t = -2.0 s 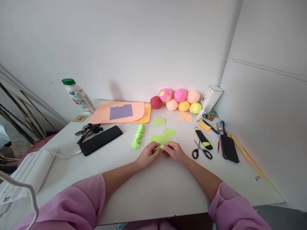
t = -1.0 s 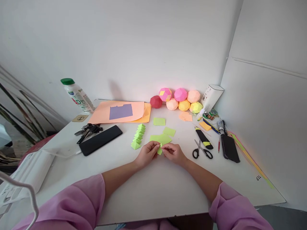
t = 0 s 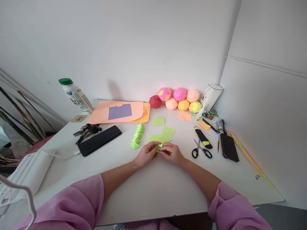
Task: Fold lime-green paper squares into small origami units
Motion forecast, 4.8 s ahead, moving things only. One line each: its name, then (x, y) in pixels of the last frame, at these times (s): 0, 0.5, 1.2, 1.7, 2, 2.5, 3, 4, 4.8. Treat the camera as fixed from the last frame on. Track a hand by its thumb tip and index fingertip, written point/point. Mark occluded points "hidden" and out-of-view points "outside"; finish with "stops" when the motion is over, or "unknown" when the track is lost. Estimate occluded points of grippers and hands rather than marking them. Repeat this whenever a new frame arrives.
small folded lime-green origami unit: (159, 148) (161, 146) (161, 147) (162, 148) (162, 148) (159, 147) (160, 145) (160, 146) (133, 149)
left hand: (159, 146)/(161, 145) (161, 150)/(162, 144) (160, 150)/(162, 144) (159, 152)/(164, 146) (159, 149)/(163, 144) (158, 143)/(161, 143) (158, 143)/(157, 146) (158, 142)/(155, 146) (170, 195)/(179, 172)
right hand: (160, 152)/(159, 153) (162, 149)/(164, 149) (163, 149)/(166, 147) (163, 152)/(164, 146) (164, 152)/(163, 144) (162, 148)/(159, 147) (164, 145)/(163, 145) (163, 144)/(165, 146) (138, 147)/(137, 150)

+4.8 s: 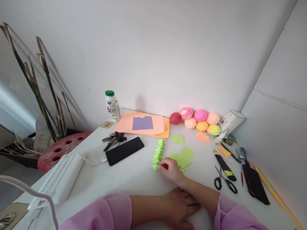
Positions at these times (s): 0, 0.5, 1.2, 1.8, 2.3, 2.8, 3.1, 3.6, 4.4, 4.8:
lime-green paper square: (183, 161) (181, 161) (182, 163) (182, 171) stops
left hand: outside/(204, 205) (192, 229)/(204, 213) (186, 171)/(188, 169) (186, 170)/(191, 175) (188, 173)/(183, 171) (189, 174)/(184, 169) (189, 173)/(184, 172) (188, 174)/(184, 172) (188, 174)/(184, 172) (189, 174)/(183, 174)
right hand: (160, 166)/(160, 169) (177, 163)/(176, 161) (187, 168)/(183, 170) (187, 173)/(187, 175) (186, 172)/(186, 172) (187, 170)/(185, 168) (186, 170)/(184, 170) (186, 171)/(185, 173) stops

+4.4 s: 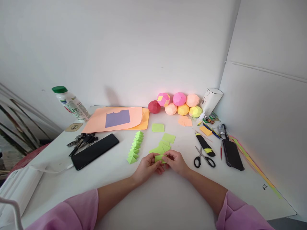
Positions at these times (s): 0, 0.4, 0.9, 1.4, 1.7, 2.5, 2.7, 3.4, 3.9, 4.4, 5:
left hand: (163, 160)/(161, 158) (164, 160)/(160, 161) (165, 161)/(161, 166) (166, 162)/(160, 168) (166, 162)/(160, 168) (163, 159)/(158, 163) (159, 153)/(158, 158) (162, 155)/(161, 158) (162, 156)/(162, 156) (163, 158)/(163, 157) (159, 151)/(159, 157)
right hand: (163, 157)/(163, 158) (163, 157)/(163, 159) (164, 157)/(165, 160) (165, 165)/(162, 155) (167, 165)/(163, 157) (167, 160)/(165, 152) (165, 158)/(165, 155) (163, 160)/(161, 159) (164, 161)/(161, 157) (165, 155)/(164, 159) (164, 163)/(162, 157)

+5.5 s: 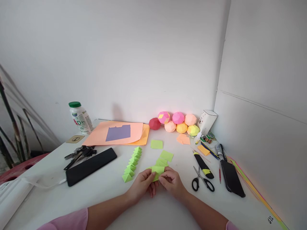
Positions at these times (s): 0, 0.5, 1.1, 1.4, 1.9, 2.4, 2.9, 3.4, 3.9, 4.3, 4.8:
left hand: (158, 172)/(157, 179) (160, 176)/(157, 180) (159, 175)/(155, 180) (158, 173)/(156, 178) (159, 174)/(157, 178) (159, 174)/(157, 180) (161, 178)/(157, 183) (160, 179)/(156, 184) (159, 177)/(155, 182) (160, 179)/(156, 184) (157, 174)/(153, 178)
right hand: (160, 178)/(159, 182) (161, 176)/(162, 178) (161, 176)/(162, 178) (161, 175)/(164, 168) (159, 175)/(160, 178) (160, 174)/(163, 180) (160, 176)/(163, 181) (158, 183)/(159, 181) (163, 180)/(163, 180) (158, 181)/(159, 184) (163, 174)/(163, 178)

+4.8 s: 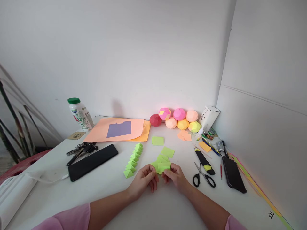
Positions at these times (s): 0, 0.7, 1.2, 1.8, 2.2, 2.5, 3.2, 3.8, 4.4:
lime-green paper square: (164, 167) (161, 166) (161, 165) (162, 172) (162, 174) (164, 180) (157, 171) (157, 172) (160, 170)
left hand: (158, 170)/(154, 174) (158, 169)/(155, 167) (159, 170)/(160, 167) (158, 168)/(156, 164) (158, 169)/(157, 167) (163, 181)/(162, 170) (157, 165)/(156, 172) (158, 168)/(157, 176) (162, 174)/(160, 175)
right hand: (164, 170)/(164, 174) (166, 168)/(168, 170) (164, 174)/(161, 164) (160, 176)/(158, 169) (161, 175)/(160, 168) (161, 172)/(165, 173) (161, 180)/(157, 172) (162, 174)/(162, 178) (163, 171)/(164, 173)

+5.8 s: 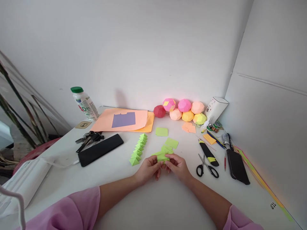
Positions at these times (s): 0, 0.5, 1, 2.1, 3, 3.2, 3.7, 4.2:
left hand: (164, 160)/(162, 164) (166, 162)/(162, 166) (165, 162)/(159, 166) (167, 164)/(163, 168) (164, 166)/(160, 168) (164, 168)/(162, 168) (164, 161)/(159, 163) (162, 158)/(157, 158)
right hand: (166, 162)/(164, 157) (166, 162)/(165, 158) (166, 162)/(165, 158) (167, 162)/(165, 158) (170, 161)/(169, 150) (167, 165)/(166, 152) (170, 160)/(169, 152) (167, 167)/(167, 160)

